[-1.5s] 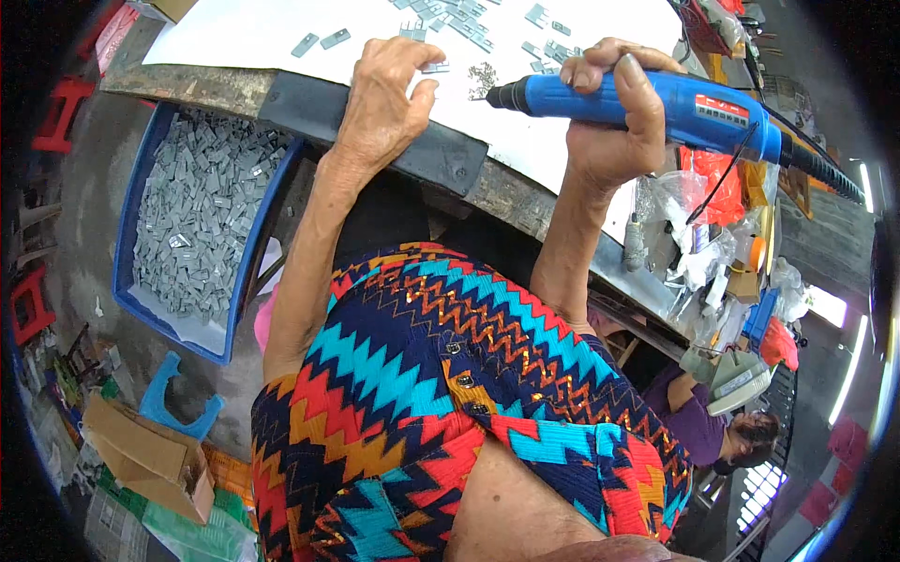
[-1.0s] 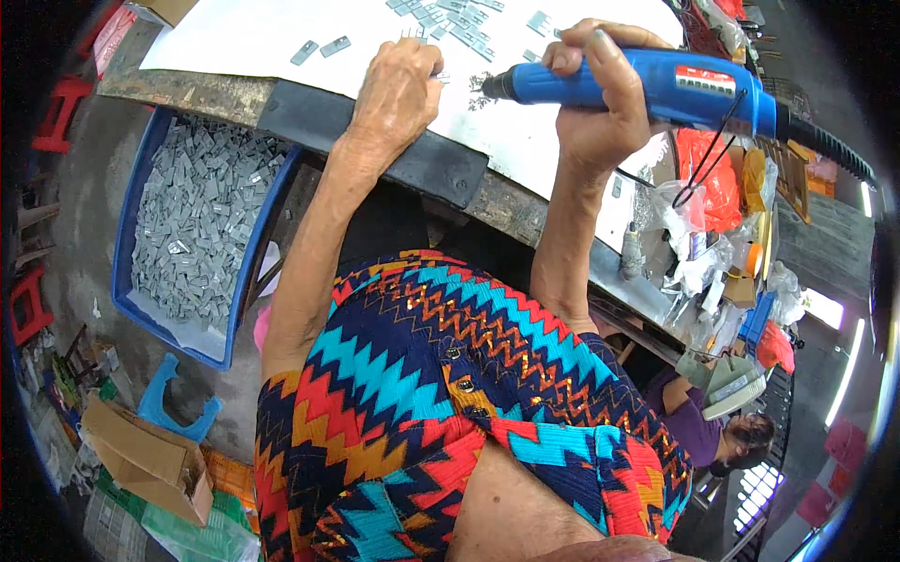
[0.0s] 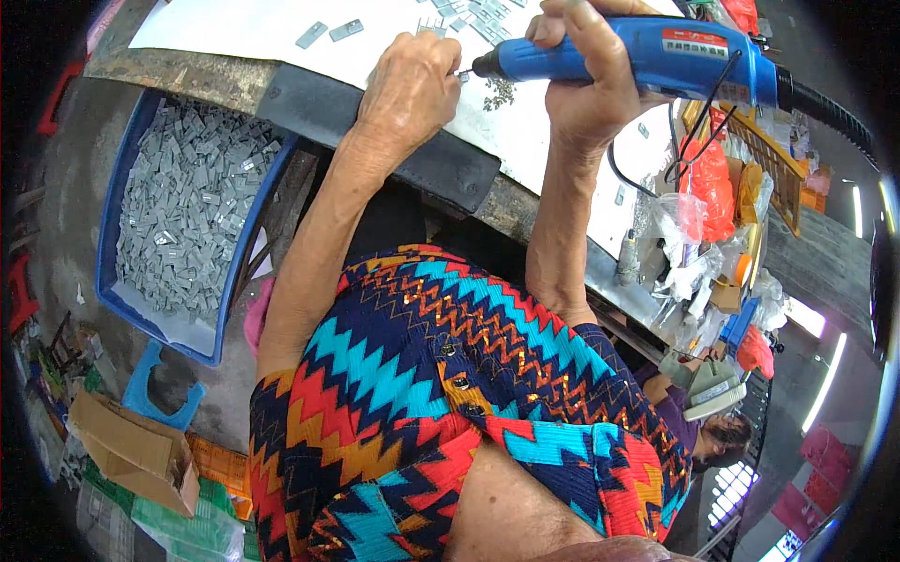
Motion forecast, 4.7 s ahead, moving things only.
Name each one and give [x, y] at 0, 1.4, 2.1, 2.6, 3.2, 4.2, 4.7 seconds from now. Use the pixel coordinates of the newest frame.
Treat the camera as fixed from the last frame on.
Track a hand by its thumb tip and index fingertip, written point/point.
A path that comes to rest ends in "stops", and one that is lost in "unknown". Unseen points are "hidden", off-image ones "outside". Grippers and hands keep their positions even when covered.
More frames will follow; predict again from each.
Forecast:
blue electric screwdriver: [647, 55] [617, 27] [623, 79] [701, 111] [692, 156] [685, 155] [689, 163]
small grey rectangular plate: [461, 77] [461, 77] hidden hidden [440, 70] [379, 50] [379, 50]
left hand: [450, 77]/[447, 66] [452, 72]/[445, 67] [453, 76]/[447, 69] [451, 75]/[443, 68] [433, 71]/[424, 62] [470, 107]/[481, 92] [491, 109]/[488, 97]
right hand: [587, 8]/outside [500, 1]/outside [492, 53]/[550, 21] [657, 76]/[669, 33] [642, 117]/[657, 89] [650, 122]/[661, 90] [669, 142]/[683, 111]

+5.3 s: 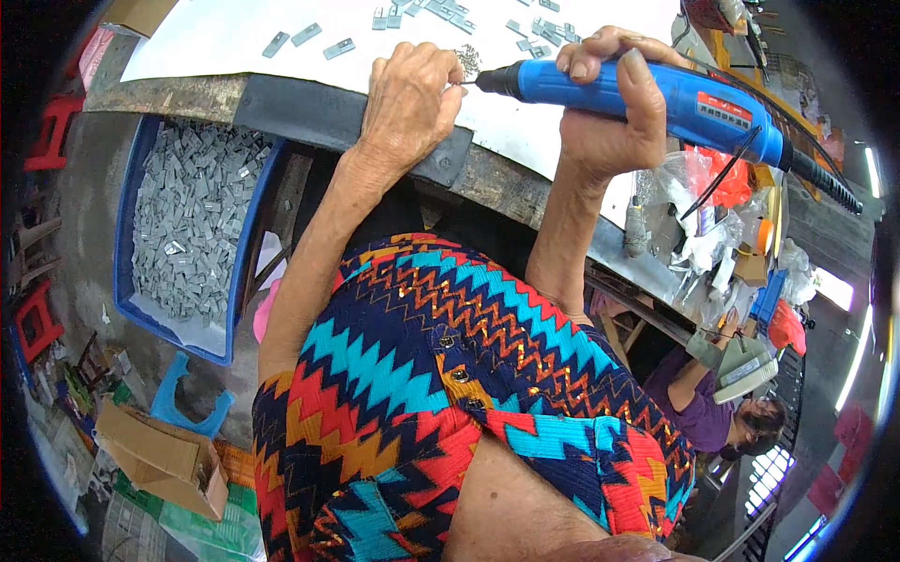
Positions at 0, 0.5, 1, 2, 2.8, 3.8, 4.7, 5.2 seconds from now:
blue electric screwdriver: [661, 98] [663, 99] [666, 106] [670, 105] [664, 105] outside outside outside
small grey rectangular plate: [387, 22] [387, 22] [387, 22] [382, 23] [377, 36] [400, 56] stops
left hand: [458, 89]/[452, 78] [456, 89]/[453, 77] [444, 79]/[442, 71] [377, 32]/[373, 7] [376, 42]/[362, 32] [393, 56]/[388, 49] stops
right hand: [634, 76]/[637, 39] [641, 75]/[643, 39] [674, 92]/[678, 59] [644, 79]/[652, 51] [641, 84]/[651, 53] outside outside outside

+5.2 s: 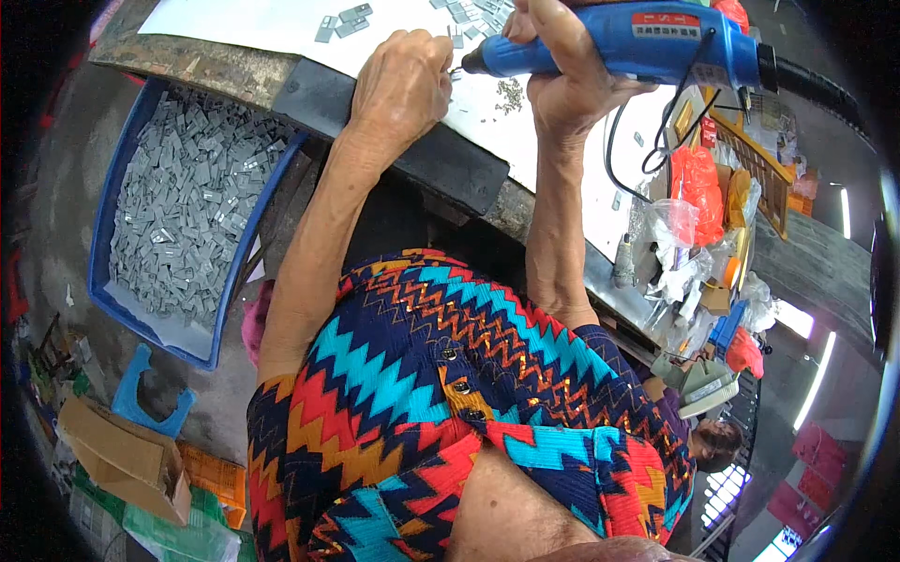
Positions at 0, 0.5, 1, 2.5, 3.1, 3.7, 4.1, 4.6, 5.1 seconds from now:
blue electric screwdriver: [626, 41] [614, 22] [610, 24] [683, 171] [681, 175] [683, 191] [680, 193] [652, 164] [657, 164]
small grey rectangular plate: [453, 76] [453, 74] [449, 73] [403, 63] hidden hidden [384, 45] stops
left hand: [437, 73]/[438, 65] [436, 68]/[435, 63] [442, 69]/[436, 62] [390, 64]/[398, 30] [444, 56]/[430, 43] [432, 56]/[421, 56] [406, 117]/[399, 117] [332, 188]/[326, 189] [305, 200]/[300, 192]
right hand: [549, 2]/outside outside [510, 4]/outside [664, 149]/[680, 125] [659, 153]/[673, 129] [670, 176]/[678, 148] [667, 172]/[679, 151] [661, 151]/[663, 127] [668, 154]/[667, 127]

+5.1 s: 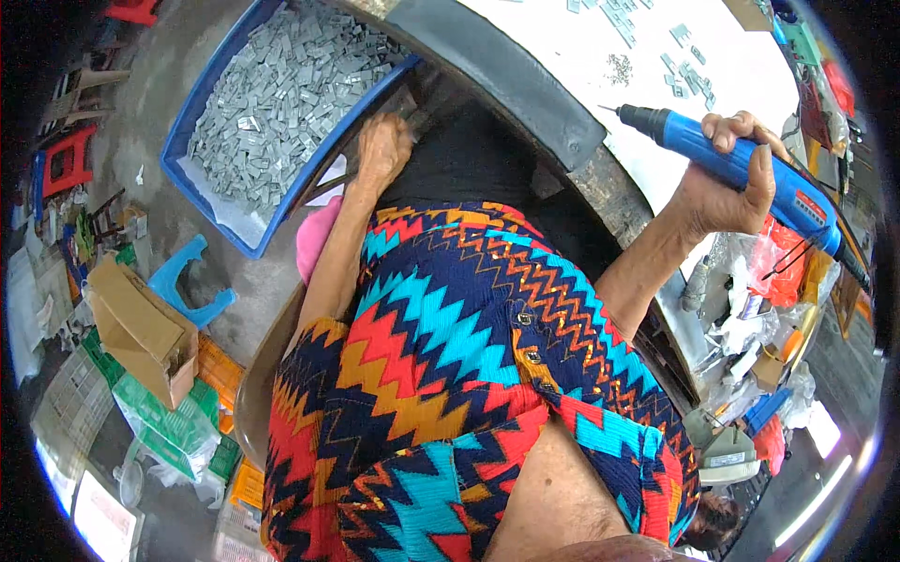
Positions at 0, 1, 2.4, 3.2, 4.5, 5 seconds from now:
blue electric screwdriver: [750, 169] [768, 193] [773, 191] [765, 152] [781, 175] [785, 174]
left hand: [401, 136]/[398, 127] [509, 88]/[501, 80] [551, 14]/outside [546, 15]/[545, 2] [594, 96]/[596, 82] [597, 95]/[598, 83]
right hand: [761, 162]/[763, 134] [758, 173]/[774, 152] [758, 171]/[769, 142] [737, 120]/[749, 92] [785, 167]/[793, 131] [789, 168]/[799, 134]

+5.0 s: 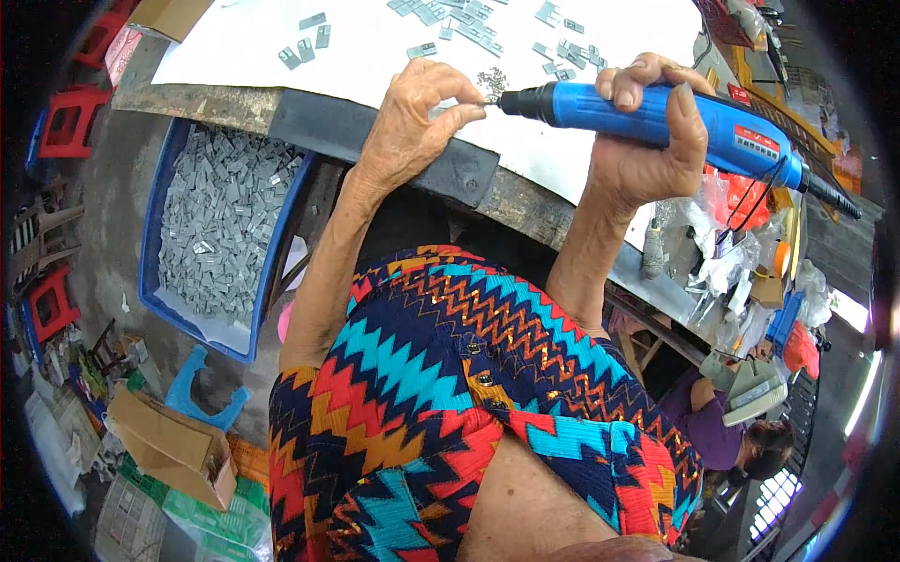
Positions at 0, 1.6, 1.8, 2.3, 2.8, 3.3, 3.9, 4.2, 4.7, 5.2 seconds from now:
blue electric screwdriver: [681, 121] outside outside outside outside outside [628, 31] [645, 88] [658, 98] [660, 99]
small grey rectangular plate: [422, 51] [437, 59] [432, 62] [439, 60] [437, 59] [431, 61] [405, 57] [392, 55] [369, 52] [369, 52]
left hand: [478, 118]/[476, 105] [431, 60]/[424, 51] [431, 63]/[424, 54] [432, 62]/[428, 54] [429, 61]/[425, 53] [428, 59]/[423, 53] [433, 57]/[422, 50] [392, 48]/[397, 31] [432, 87]/[448, 74] [466, 112]/[462, 96]
right hand: [683, 112]/[683, 68] outside outside outside outside outside [580, 4]/outside [601, 68]/[597, 35] [624, 79]/[619, 44] [639, 81]/[633, 40]

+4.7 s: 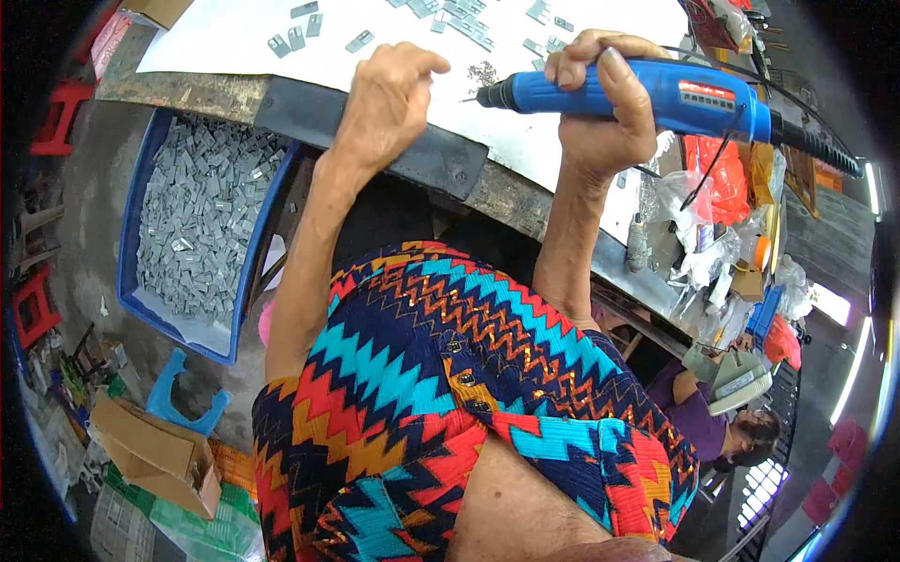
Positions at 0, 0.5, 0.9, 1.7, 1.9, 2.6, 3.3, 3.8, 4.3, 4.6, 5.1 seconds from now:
blue electric screwdriver: [650, 93] [652, 94] [669, 98] [700, 126] [708, 137] [691, 131] [617, 12] outside outside outside outside
left hand: [419, 79]/[436, 66] [453, 105]/[449, 89] [450, 99]/[446, 85] [454, 93]/[461, 72] [468, 50]/[482, 39] [459, 54]/[460, 45] [420, 56]/[417, 47] [426, 57]/[424, 48] [423, 57]/[422, 50] [425, 54]/[426, 47] [432, 56]/[424, 48]
right hand: [617, 74]/[614, 40] [632, 76]/[628, 36] [681, 90]/[675, 49] [719, 121]/[718, 82] [727, 133]/[727, 101] [696, 118]/[698, 86] outside outside outside outside outside

